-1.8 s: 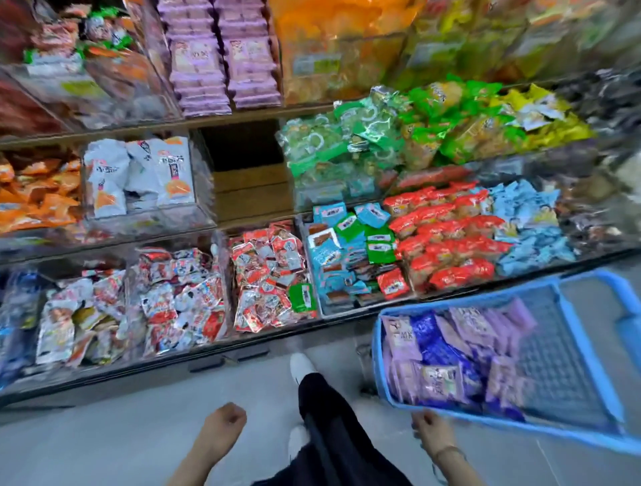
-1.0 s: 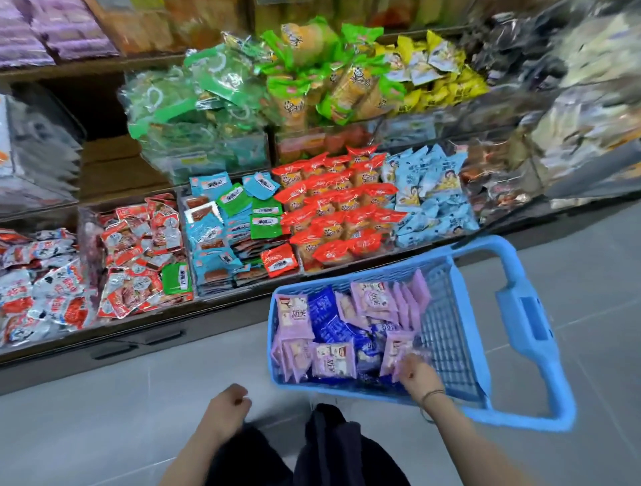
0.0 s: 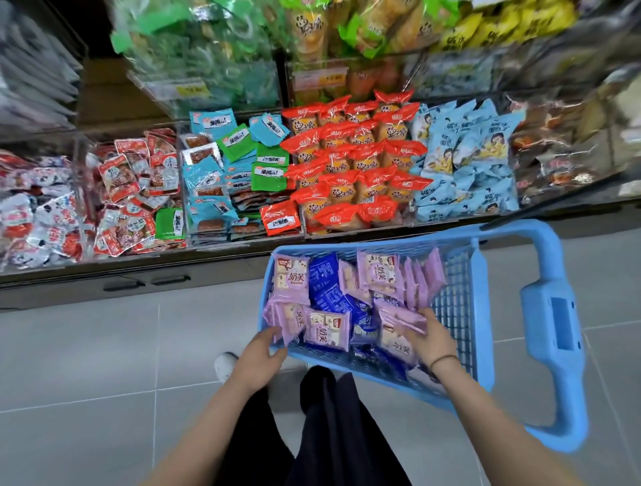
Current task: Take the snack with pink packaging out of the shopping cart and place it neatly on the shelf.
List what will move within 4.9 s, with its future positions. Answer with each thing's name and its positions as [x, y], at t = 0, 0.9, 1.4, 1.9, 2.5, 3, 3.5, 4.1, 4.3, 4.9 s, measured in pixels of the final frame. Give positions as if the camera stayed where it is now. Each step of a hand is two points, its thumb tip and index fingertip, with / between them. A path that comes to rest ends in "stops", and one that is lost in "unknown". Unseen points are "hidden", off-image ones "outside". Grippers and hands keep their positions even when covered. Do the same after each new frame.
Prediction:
pink snack packet: [290, 278] [290, 278] [290, 278] [290, 278] [290, 278] [290, 278] [290, 278] [294, 273] [293, 271] [278, 289]
pink snack packet: [327, 329] [327, 329] [327, 329] [327, 329] [322, 333] [292, 329] [242, 322] [177, 368] [174, 368] [67, 342]
pink snack packet: [400, 334] [346, 283] [301, 339] [258, 321] [203, 357] [256, 319] hidden hidden hidden hidden
pink snack packet: [289, 320] [261, 305] [271, 303] hidden hidden hidden hidden hidden hidden hidden
left hand: [284, 348]/[279, 327] [265, 329]/[258, 317] [249, 285]/[277, 296] [262, 336]/[252, 313] [194, 349]/[205, 344] [247, 309]/[248, 309] [246, 329]/[226, 314] [180, 370]/[168, 360] [175, 369]/[168, 363] [56, 350]/[73, 336]
right hand: [397, 325]/[411, 310] [365, 290]/[356, 291] [301, 312]/[306, 308] [280, 278]/[283, 267] [335, 334]/[334, 329] [297, 317]/[286, 313] [272, 275]/[271, 271] [285, 288]/[300, 297] [286, 287]/[303, 294] [279, 306]/[284, 301]

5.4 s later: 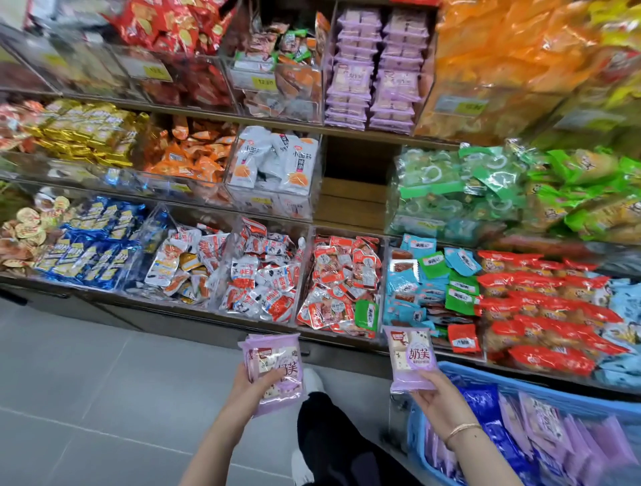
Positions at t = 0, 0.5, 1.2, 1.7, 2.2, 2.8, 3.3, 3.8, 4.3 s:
pink snack packet: [411, 358] [368, 217] [354, 68] stops
pink snack packet: [274, 371] [273, 218] [281, 102] [271, 91] [289, 98] [383, 51] [386, 52] stops
pink snack packet: hidden hidden hidden hidden [277, 131] [293, 139] [293, 150] [288, 155] [292, 161]
left hand: [287, 373]/[275, 360] [277, 223]/[252, 222] [284, 109]/[266, 119] [285, 105]/[277, 114] [275, 94]/[276, 118] [282, 113]/[264, 129] [284, 125]/[264, 141] [278, 128]/[257, 144] [283, 134]/[261, 148]
right hand: [416, 372]/[413, 364] [380, 225]/[373, 217] [367, 70]/[366, 70] [353, 70]/[373, 60] [310, 125]/[307, 128] [408, 60]/[405, 67] [391, 104]/[399, 87] [399, 105]/[396, 95] [386, 111]/[392, 102]

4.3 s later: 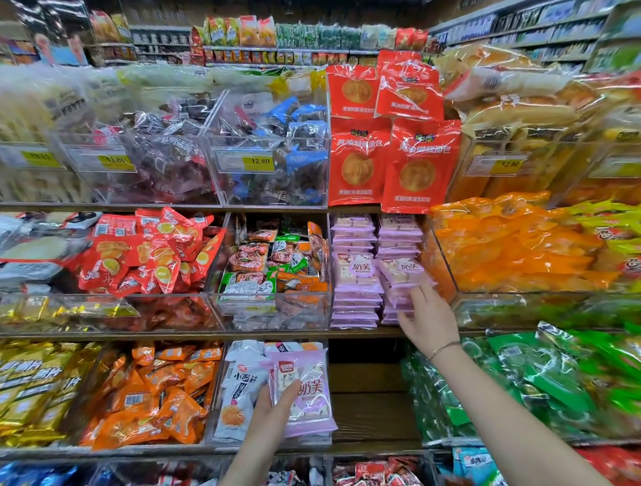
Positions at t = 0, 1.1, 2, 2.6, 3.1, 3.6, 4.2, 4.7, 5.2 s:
pink snack packet: [301, 392] [301, 377] [372, 269] [354, 261] stops
pink snack packet: hidden hidden [288, 344] [298, 341] [367, 275] [395, 229] [401, 260] [403, 258] [414, 263]
left hand: [292, 372]/[258, 377] [293, 361]/[262, 365] [275, 339]/[274, 334] [285, 332]/[284, 328] [339, 252]/[374, 261] [368, 290]/[362, 269] [367, 289]/[363, 266] [341, 283]/[355, 261] [379, 303]/[367, 271]
right hand: [402, 313]/[408, 304] [388, 318]/[389, 259] [395, 264]/[390, 270] [369, 273]/[377, 273] [371, 303]/[366, 272] [392, 243]/[393, 231] [407, 276]/[401, 263] [397, 294]/[392, 255] [410, 302]/[416, 267]

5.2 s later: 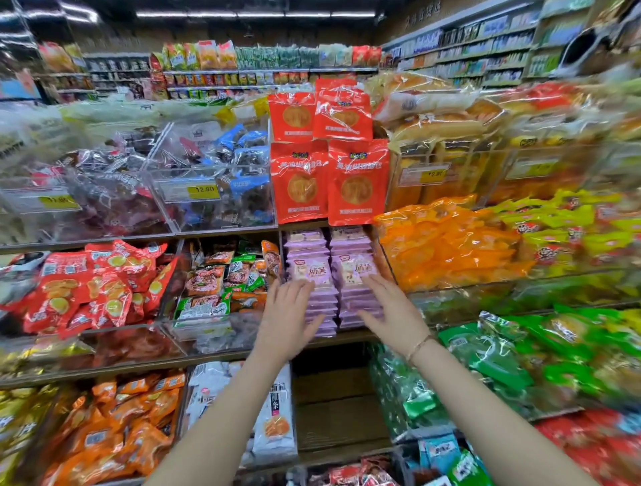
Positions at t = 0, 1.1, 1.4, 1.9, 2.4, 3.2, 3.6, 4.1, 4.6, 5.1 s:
left hand: [327, 312]/[316, 283] outside outside outside outside outside outside outside outside outside
right hand: [356, 308]/[360, 274] outside outside outside outside outside outside outside outside outside

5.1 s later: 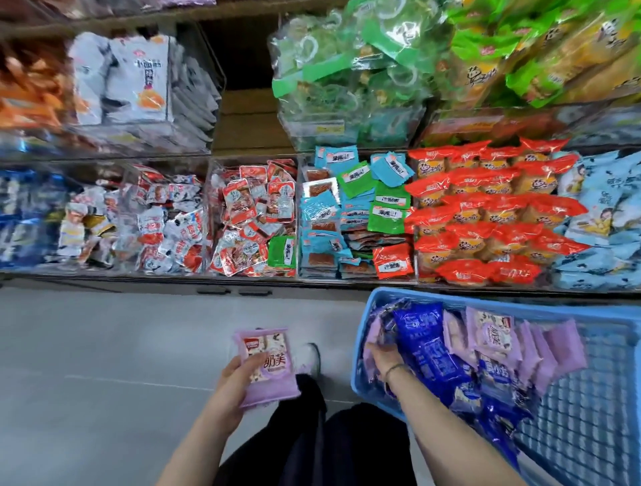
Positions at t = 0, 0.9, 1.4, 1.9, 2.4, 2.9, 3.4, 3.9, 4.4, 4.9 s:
pink snack packet: [266, 365] [338, 336] hidden hidden hidden hidden hidden hidden hidden hidden
pink snack packet: [374, 344] [374, 319] [382, 357] [314, 354] [296, 358] [325, 379] [172, 347] [88, 306] [12, 82] outside
pink snack packet: [456, 338] [456, 338] [456, 338] [454, 331] [455, 333] [436, 343] [346, 330] [242, 250] [182, 44] outside
left hand: [268, 361]/[270, 357] [358, 334]/[352, 326] [395, 354]/[391, 340] [320, 348]/[325, 339] [296, 346]/[305, 341] [328, 369]/[335, 359] [169, 331]/[190, 327] [84, 288]/[116, 284] [9, 62]/[52, 70] outside
right hand: [367, 342]/[372, 347] [377, 345]/[374, 322] [389, 355]/[398, 319] [450, 336]/[444, 344] [457, 326]/[452, 336] [444, 356]/[451, 358] [347, 349]/[343, 331] [253, 260]/[243, 253] [199, 56]/[196, 52] outside

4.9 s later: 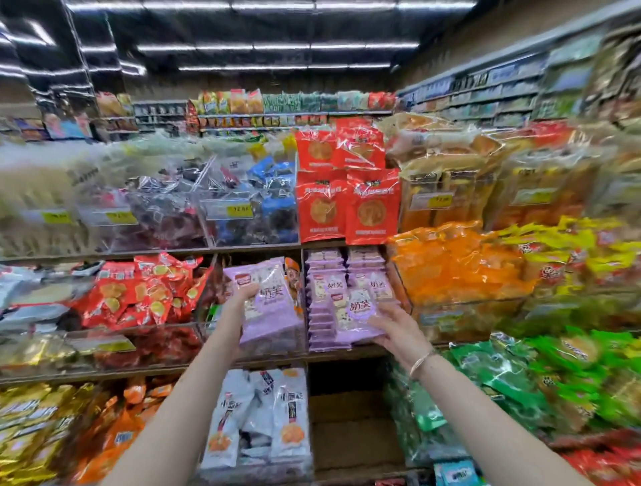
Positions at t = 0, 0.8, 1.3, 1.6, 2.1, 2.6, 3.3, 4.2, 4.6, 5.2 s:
pink snack packet: hidden hidden hidden hidden [280, 288] [280, 287] [274, 287] [327, 273] [333, 265] [330, 271]
pink snack packet: hidden hidden hidden hidden hidden hidden hidden [275, 287] [303, 271] [362, 266]
pink snack packet: [262, 298] [273, 283] [273, 283] [283, 279] [364, 272] [368, 274] [365, 271] [365, 271] [365, 271] hidden
pink snack packet: [356, 314] [323, 276] [325, 275] [325, 275] [325, 275] [325, 275] [325, 275] hidden hidden hidden
left hand: [257, 285]/[263, 286] [282, 274]/[265, 268] [282, 275]/[262, 273] [283, 270]/[275, 277] [282, 276]/[258, 274] [282, 277]/[258, 273] [251, 261]/[257, 271] [270, 277]/[269, 277] [297, 259]/[295, 260] [327, 298]/[322, 267]
right hand: [366, 317]/[369, 306] [338, 282]/[344, 285] [278, 295]/[294, 293] [292, 286]/[301, 283] [380, 272]/[387, 261] [353, 295]/[355, 272] [274, 291]/[283, 291] [335, 270]/[338, 270] [317, 273]/[311, 272] [365, 275]/[368, 259]

